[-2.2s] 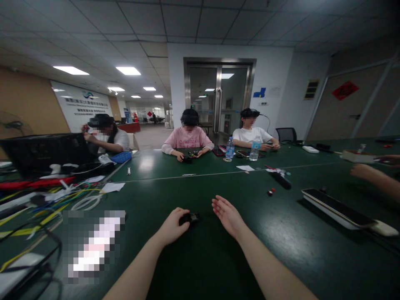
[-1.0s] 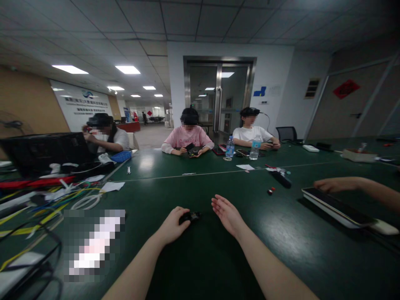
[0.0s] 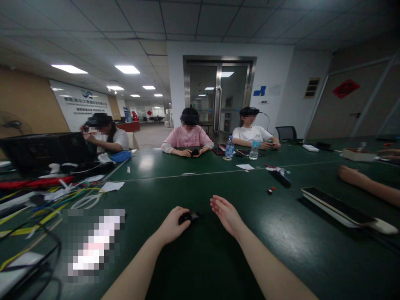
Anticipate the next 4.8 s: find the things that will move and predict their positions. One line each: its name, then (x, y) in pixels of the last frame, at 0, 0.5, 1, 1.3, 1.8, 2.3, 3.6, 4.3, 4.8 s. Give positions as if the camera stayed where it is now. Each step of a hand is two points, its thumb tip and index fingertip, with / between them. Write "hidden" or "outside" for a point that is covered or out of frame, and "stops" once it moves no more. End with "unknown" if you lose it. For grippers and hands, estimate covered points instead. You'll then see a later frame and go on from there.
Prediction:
small silver coin battery: (194, 215) (194, 215) (194, 215) (195, 216) (196, 219) hidden (213, 199) (216, 198) (217, 197)
right hand: (216, 200)/(214, 196) (216, 200)/(214, 196) (200, 222)/(198, 209) (199, 228)/(195, 216) (199, 225)/(194, 219) (200, 220)/(197, 214) (216, 200)/(214, 197) (218, 198)/(216, 196) (220, 198)/(217, 196)

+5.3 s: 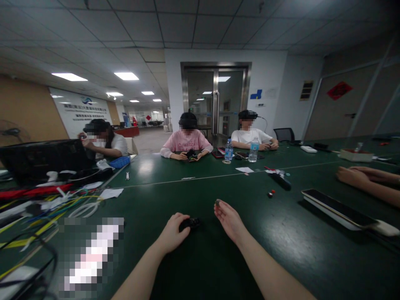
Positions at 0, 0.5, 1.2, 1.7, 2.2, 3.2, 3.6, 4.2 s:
small silver coin battery: (217, 202) (218, 202) (218, 201) (218, 202) (220, 202) (214, 203) (201, 215) hidden
right hand: (220, 203)/(217, 201) (221, 203)/(218, 201) (221, 203)/(219, 199) (221, 203)/(220, 199) (222, 202)/(220, 199) (217, 206)/(215, 202) (202, 218)/(202, 210) (197, 229)/(193, 223)

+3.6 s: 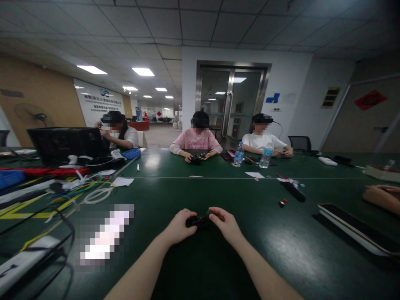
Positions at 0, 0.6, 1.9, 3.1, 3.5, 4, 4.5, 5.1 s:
right hand: (211, 216)/(210, 209) (204, 226)/(201, 219) (218, 209)/(214, 204) (216, 212)/(212, 208) stops

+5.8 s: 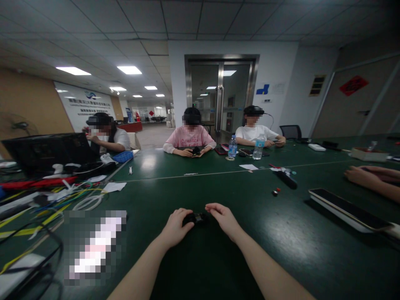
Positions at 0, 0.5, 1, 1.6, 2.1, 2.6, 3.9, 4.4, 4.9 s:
small silver coin battery: (198, 217) hidden hidden hidden hidden hidden (209, 204) (214, 201) (216, 199)
right hand: (211, 210)/(206, 206) (203, 224)/(199, 214) (202, 225)/(198, 218) (202, 225)/(198, 218) (202, 225)/(198, 219) (202, 225)/(198, 219) (210, 208)/(209, 202) (217, 202)/(216, 197) (220, 201)/(217, 197)

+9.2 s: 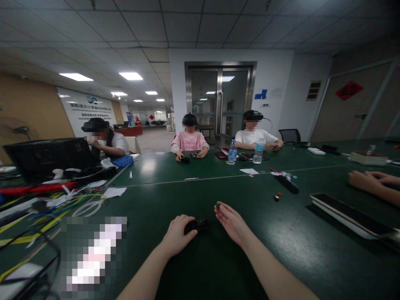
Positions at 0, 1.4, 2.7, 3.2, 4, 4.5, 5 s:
small silver coin battery: (219, 205) (219, 205) (203, 219) (201, 225) stops
right hand: (221, 207)/(218, 203) (221, 207)/(219, 203) (206, 223)/(203, 215) (206, 232)/(201, 219) (216, 215)/(212, 208) (215, 215)/(211, 209) (213, 217)/(209, 212)

